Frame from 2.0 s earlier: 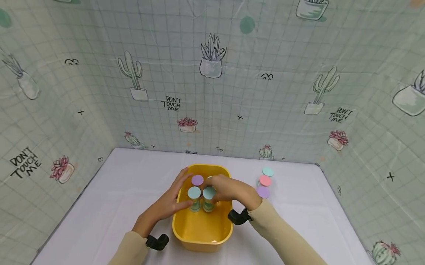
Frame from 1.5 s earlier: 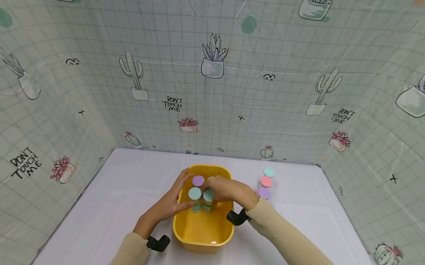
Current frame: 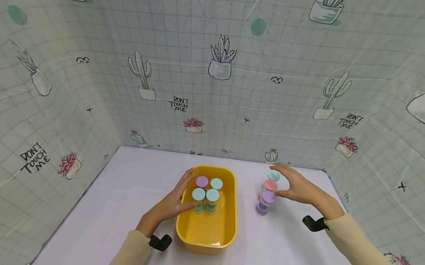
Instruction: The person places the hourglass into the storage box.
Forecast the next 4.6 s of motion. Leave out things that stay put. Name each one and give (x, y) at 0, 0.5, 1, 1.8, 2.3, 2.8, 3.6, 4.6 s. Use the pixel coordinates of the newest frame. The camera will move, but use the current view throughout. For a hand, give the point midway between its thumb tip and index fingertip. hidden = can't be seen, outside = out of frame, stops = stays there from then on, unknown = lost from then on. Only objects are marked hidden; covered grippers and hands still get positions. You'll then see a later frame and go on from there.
teal hourglass: (273, 177) (273, 177) (272, 179) (284, 198) (286, 203) (294, 198) (259, 182) (213, 197)
right hand: (272, 180) (277, 178) (271, 176) (283, 194) (285, 196) (291, 191) (258, 175) (211, 193)

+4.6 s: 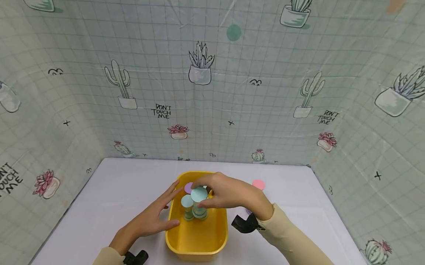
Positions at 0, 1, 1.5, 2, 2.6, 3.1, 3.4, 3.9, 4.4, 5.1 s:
teal hourglass: (199, 202) (188, 213) (185, 220) stops
right hand: (197, 198) (186, 213) (185, 219) (185, 221) (186, 219) (209, 189) (251, 173) (262, 180) stops

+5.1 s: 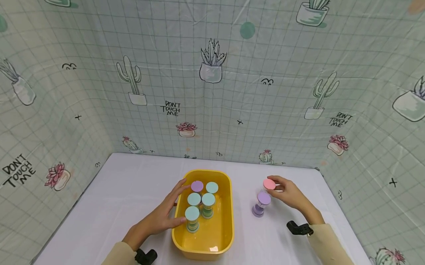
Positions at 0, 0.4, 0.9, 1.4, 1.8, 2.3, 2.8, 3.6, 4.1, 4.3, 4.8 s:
pink hourglass: (267, 188) (266, 186) (264, 184) (265, 181) (258, 170) (234, 175) (215, 186) (208, 207) (209, 215) (208, 218) (208, 219)
right hand: (268, 183) (267, 180) (264, 178) (264, 173) (257, 164) (231, 171) (211, 185) (205, 207) (209, 214) (208, 217) (209, 218)

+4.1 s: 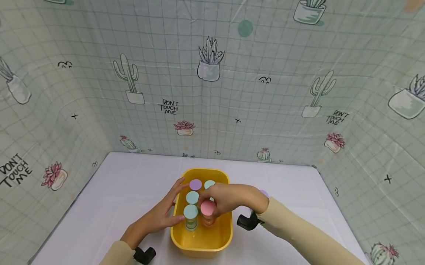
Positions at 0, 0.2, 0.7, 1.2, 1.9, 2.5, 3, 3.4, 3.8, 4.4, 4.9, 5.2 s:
purple hourglass: (264, 194) (264, 194) (264, 194) (264, 194) (264, 194) (264, 194) (264, 194) (263, 203) (267, 207) (268, 209) stops
right hand: (208, 212) (207, 215) (207, 216) (207, 216) (205, 215) (243, 178) (258, 190) (260, 191) (258, 194) (259, 195) (256, 197) (255, 198)

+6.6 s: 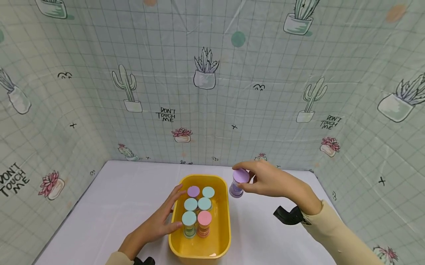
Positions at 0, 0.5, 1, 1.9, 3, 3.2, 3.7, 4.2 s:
purple hourglass: (238, 183) (222, 193) (206, 209) (197, 226) (195, 237) (196, 238) (199, 234) (199, 233)
right hand: (238, 178) (220, 190) (207, 208) (195, 225) (195, 239) (196, 238) (199, 231) (200, 232)

